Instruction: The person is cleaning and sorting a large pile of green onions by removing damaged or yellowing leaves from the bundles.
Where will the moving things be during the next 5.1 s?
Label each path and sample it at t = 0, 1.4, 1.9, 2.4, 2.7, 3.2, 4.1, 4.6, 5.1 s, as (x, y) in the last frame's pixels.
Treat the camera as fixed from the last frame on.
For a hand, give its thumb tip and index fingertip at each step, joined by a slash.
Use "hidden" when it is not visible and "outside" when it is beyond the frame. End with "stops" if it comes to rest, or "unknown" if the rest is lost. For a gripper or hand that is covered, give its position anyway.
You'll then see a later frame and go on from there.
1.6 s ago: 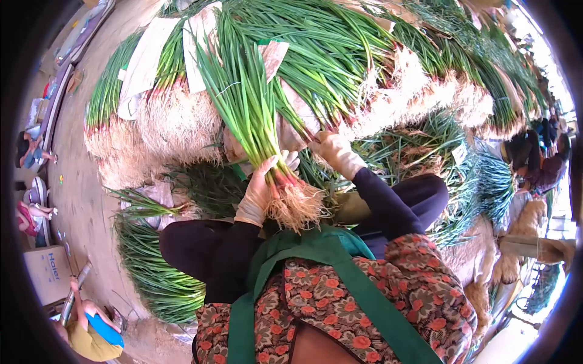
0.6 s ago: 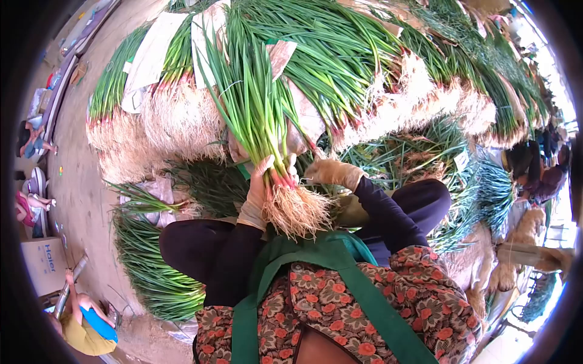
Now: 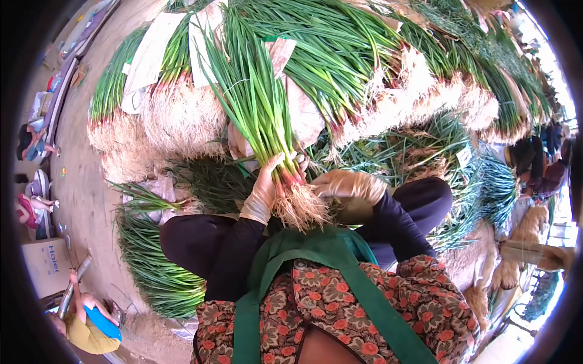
bunch of green onions: (262, 123) (258, 127) (255, 129) (254, 124) (249, 128) (264, 124) (265, 128) (263, 124) (267, 122)
single green onion: hidden hidden hidden hidden (308, 90) (319, 95) (290, 118) hidden hidden
left hand: (279, 151)/(297, 151) (264, 149)/(289, 153) (263, 151)/(296, 153) (274, 154)/(289, 149) (276, 158)/(284, 147) (279, 147)/(298, 142) (276, 155)/(294, 158) (267, 146)/(295, 146) (271, 150)/(299, 147)
right hand: (313, 190)/(309, 185) (296, 166)/(286, 171) (330, 180)/(320, 173) (340, 155)/(331, 150) (473, 144)/(469, 140) (337, 135)/(333, 127) (305, 128)/(308, 141) (319, 132)/(317, 134) (341, 122)/(344, 116)

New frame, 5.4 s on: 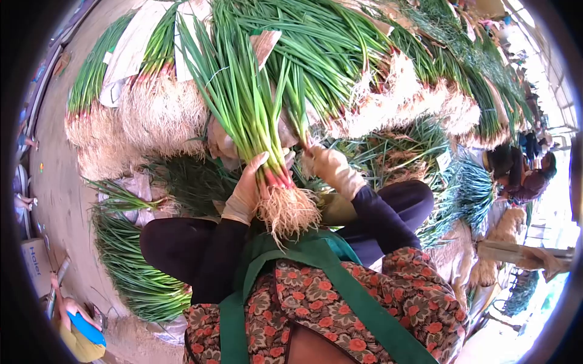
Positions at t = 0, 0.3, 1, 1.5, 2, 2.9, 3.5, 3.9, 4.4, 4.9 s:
bunch of green onions: (253, 126) (259, 126) (264, 124) (265, 127) (261, 127) (263, 127) (267, 129) (264, 126) stops
single green onion: (296, 111) (287, 123) hidden hidden hidden hidden hidden hidden hidden hidden
single green onion: hidden hidden (300, 106) (293, 128) (286, 123) hidden hidden hidden hidden hidden
single green onion: hidden hidden hidden (306, 114) (306, 114) (306, 114) (300, 113) (301, 114) (295, 112) (290, 121)
left hand: (263, 150)/(287, 151) (268, 154)/(287, 156) (257, 153)/(292, 155) (262, 153)/(281, 155) (259, 153)/(287, 155) (262, 150)/(290, 157) (261, 152)/(292, 158) (270, 154)/(288, 161) (247, 148)/(286, 153) (258, 149)/(284, 150)
right hand: (305, 163)/(309, 154) (296, 155)/(285, 154) (308, 140)/(313, 140) (297, 188)/(299, 184) (287, 145)/(285, 155) (329, 156)/(330, 151) (305, 150)/(303, 144) (289, 150)/(288, 147) (303, 142)/(306, 140) (301, 177)/(293, 172)

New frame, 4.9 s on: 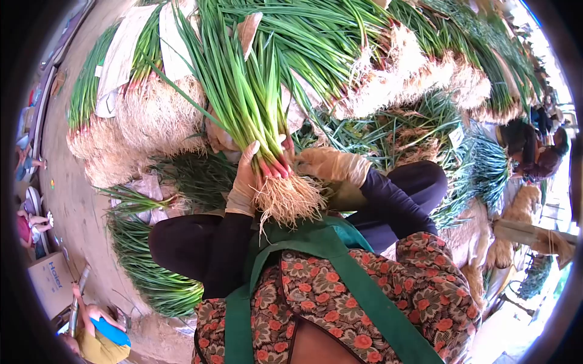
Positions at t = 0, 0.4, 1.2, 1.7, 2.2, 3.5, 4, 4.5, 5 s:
bunch of green onions: (255, 116) (249, 110) (239, 116) (241, 112) (242, 116) (262, 113) (251, 113) (258, 115) (258, 114)
left hand: (253, 141)/(282, 139) (245, 141)/(275, 137) (227, 148)/(267, 145) (228, 148)/(267, 144) (227, 151)/(265, 147) (248, 139)/(286, 138) (239, 138)/(276, 144) (247, 142)/(285, 146) (248, 139)/(285, 141)
right hand: (304, 164)/(296, 159) (279, 108)/(274, 98) (274, 96)/(274, 97) (274, 102)/(264, 105) (297, 101)/(295, 111) (309, 182)/(304, 174) (279, 120)/(272, 123) (286, 127)/(284, 134) (285, 132)/(282, 139)

